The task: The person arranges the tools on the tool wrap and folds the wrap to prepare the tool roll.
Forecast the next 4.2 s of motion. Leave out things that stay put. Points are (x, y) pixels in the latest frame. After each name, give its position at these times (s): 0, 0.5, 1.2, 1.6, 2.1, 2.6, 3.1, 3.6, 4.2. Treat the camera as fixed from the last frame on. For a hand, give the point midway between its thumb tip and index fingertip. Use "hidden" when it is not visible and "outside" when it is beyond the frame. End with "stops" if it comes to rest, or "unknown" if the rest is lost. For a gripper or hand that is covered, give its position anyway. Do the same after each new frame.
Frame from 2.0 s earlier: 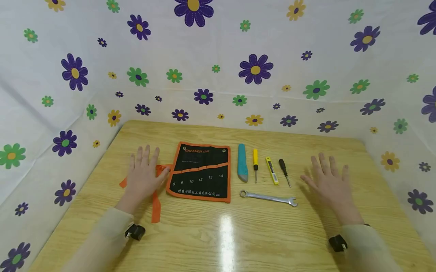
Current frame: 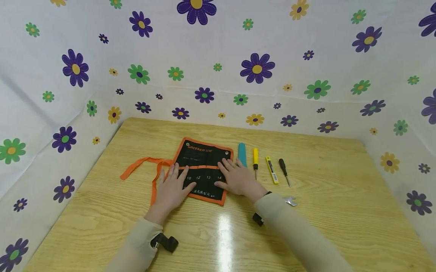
left hand: (194, 173) (193, 170) (190, 163) (189, 160) (190, 158) (192, 157) (188, 162) (187, 172) unknown
right hand: (217, 171) (217, 177) (215, 189) (211, 195) (206, 201) (202, 203) (202, 203) (203, 204) (212, 198)

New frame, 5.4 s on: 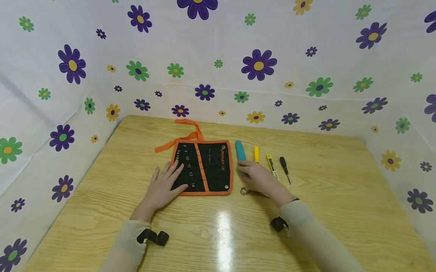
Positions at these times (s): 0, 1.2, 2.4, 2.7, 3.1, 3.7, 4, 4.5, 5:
teal utility knife: (241, 157) (245, 160) (229, 180) (227, 182) (223, 183) (219, 184) (216, 184) (215, 185) (212, 185)
right hand: (240, 171) (265, 156) (248, 171) (244, 173) (240, 175) (231, 178) (229, 179) (223, 181) (218, 181)

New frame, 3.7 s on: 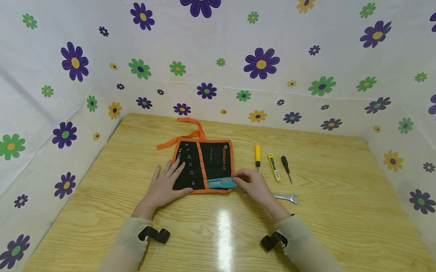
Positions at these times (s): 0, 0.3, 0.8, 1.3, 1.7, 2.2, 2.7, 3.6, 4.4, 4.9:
silver combination wrench: (279, 196) (279, 196) (279, 196) (279, 196) (279, 196) (279, 196) (279, 196) (279, 196) (270, 193) (270, 193)
right hand: (233, 176) (230, 178) (225, 179) (219, 179) (218, 181) (219, 181) (226, 179) (269, 188) (286, 196) (287, 197)

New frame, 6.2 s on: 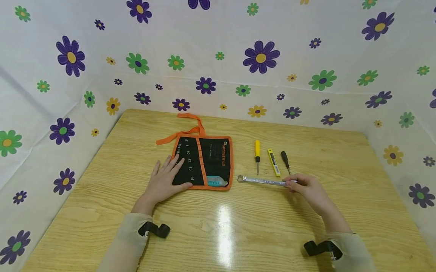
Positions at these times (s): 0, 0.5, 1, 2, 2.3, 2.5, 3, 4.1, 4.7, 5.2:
silver combination wrench: (266, 182) (256, 174) (238, 170) (231, 166) (226, 168) (223, 169) (220, 169) (214, 169) (210, 168) (210, 169)
right hand: (284, 179) (272, 171) (253, 165) (245, 161) (240, 164) (238, 166) (240, 168) (229, 169) (221, 167) (220, 169)

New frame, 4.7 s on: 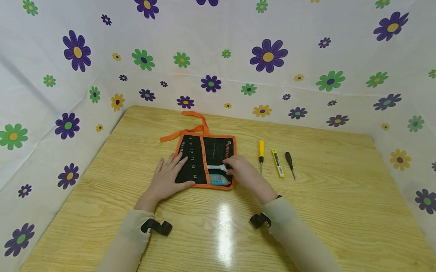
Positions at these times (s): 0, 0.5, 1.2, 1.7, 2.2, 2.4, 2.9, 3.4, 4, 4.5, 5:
yellow-handled screwdriver: (261, 153) (261, 153) (261, 153) (261, 153) (261, 153) (262, 153) (260, 153) (256, 149) (241, 145) (228, 151) (234, 155)
right hand: (225, 166) (223, 168) (227, 168) (245, 164) (260, 166) (260, 166) (261, 168) (262, 163) (253, 157) (245, 155) (241, 147)

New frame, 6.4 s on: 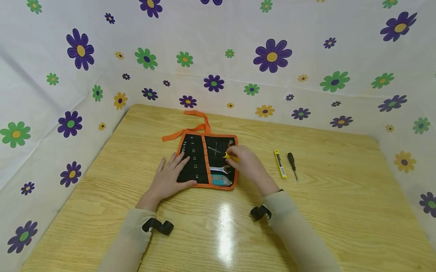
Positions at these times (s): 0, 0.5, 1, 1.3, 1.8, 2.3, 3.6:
yellow-handled screwdriver: (228, 156) (232, 158) (229, 159) (225, 159) (220, 159) (216, 158) (216, 159)

